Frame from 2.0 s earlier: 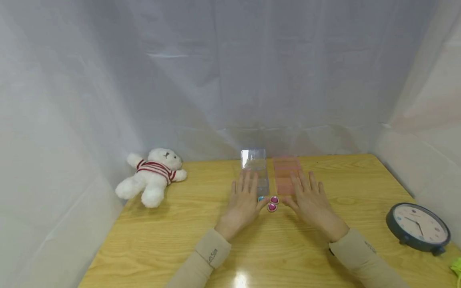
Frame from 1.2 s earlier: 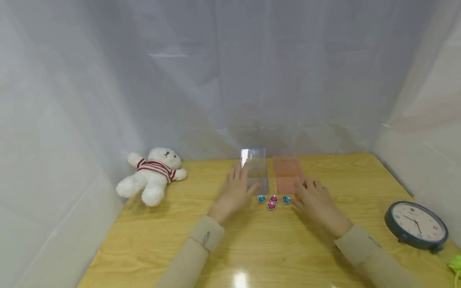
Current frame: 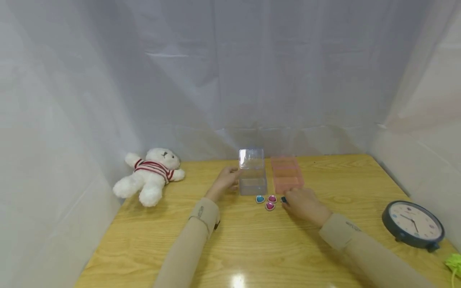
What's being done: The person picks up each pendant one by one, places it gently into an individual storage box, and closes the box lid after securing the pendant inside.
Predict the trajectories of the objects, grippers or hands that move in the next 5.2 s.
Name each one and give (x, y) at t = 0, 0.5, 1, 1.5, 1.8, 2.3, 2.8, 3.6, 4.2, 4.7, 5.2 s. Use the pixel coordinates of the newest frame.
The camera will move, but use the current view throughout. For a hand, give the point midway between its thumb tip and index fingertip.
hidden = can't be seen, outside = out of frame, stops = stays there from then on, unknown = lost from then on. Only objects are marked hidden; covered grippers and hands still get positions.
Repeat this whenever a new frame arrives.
blue heart pendant: (284, 200) (283, 202) (283, 199) (272, 182) (267, 177) (257, 171) (248, 173) (247, 176) (248, 184) stops
right hand: (279, 202) (280, 201) (277, 198) (267, 181) (261, 177) (251, 172) (241, 174) (241, 176) (249, 165) (254, 180) (254, 197)

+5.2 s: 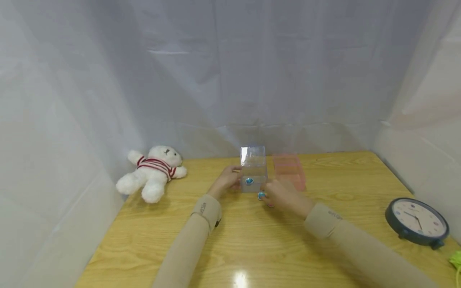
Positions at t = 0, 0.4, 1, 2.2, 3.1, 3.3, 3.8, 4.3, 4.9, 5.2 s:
blue heart pendant: (261, 195) (262, 196) (262, 199) (260, 184) (263, 173) (261, 175) (258, 180) stops
left hand: (237, 170) (237, 170) (237, 170) (237, 170) (237, 170) (237, 170) (236, 170) (237, 169) (237, 167) (236, 158)
right hand: (255, 195) (258, 197) (257, 200) (252, 185) (254, 175) (252, 176) (253, 172) (262, 160) (284, 153) (289, 159)

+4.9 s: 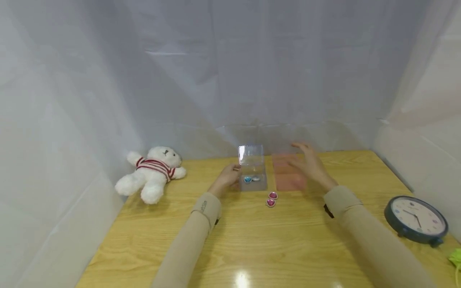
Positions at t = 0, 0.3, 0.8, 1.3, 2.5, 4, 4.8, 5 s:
magenta heart pendant: (271, 203) (271, 203) (271, 203) hidden (273, 182) (283, 169) (286, 179) (286, 179)
left hand: (235, 168) (234, 158) (262, 171) (269, 194) (268, 181) (277, 170) (279, 170) (278, 166)
right hand: (282, 152) (288, 159) (287, 168) stops

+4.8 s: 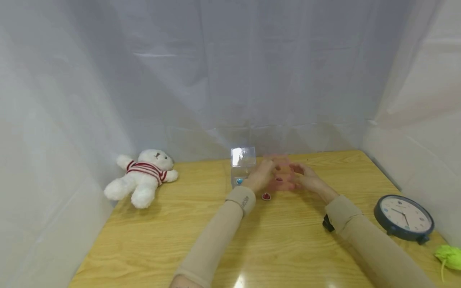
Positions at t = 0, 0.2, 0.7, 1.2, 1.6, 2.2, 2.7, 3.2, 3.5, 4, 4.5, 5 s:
magenta heart pendant: (267, 197) (267, 197) (267, 197) (267, 197) (267, 197) (268, 198) (270, 197) (275, 193) (275, 186) (282, 176) (285, 172) (286, 174)
left hand: (271, 172) (270, 167) (270, 159) (265, 178) (263, 192) (261, 195) (263, 195) (270, 191) (272, 185) (279, 177) (281, 173) (282, 174)

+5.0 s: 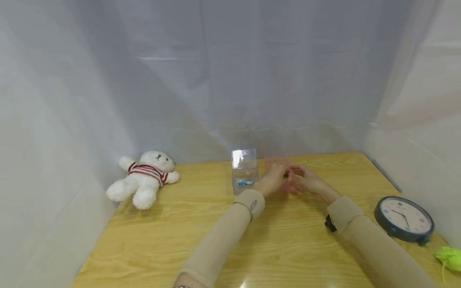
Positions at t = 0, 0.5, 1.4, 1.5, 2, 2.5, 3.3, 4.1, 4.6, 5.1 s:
magenta heart pendant: (286, 175) (283, 186) stops
left hand: (282, 175) (279, 171) (263, 155) (262, 155) (262, 153) (265, 152) (267, 164) (268, 173) (269, 175) (257, 159)
right hand: (281, 172) (283, 173) (283, 158) (283, 157) (283, 155) (285, 154) (283, 165) (284, 171) (283, 170) (281, 159)

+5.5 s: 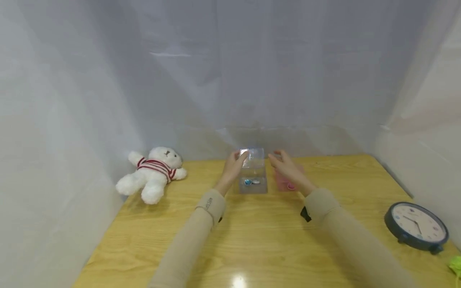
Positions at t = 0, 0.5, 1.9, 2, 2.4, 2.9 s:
left hand: (237, 152) (233, 154) (237, 167) (237, 170) (238, 173) (239, 173)
right hand: (264, 153) (257, 151) (254, 166) (254, 168) (254, 172) (254, 174)

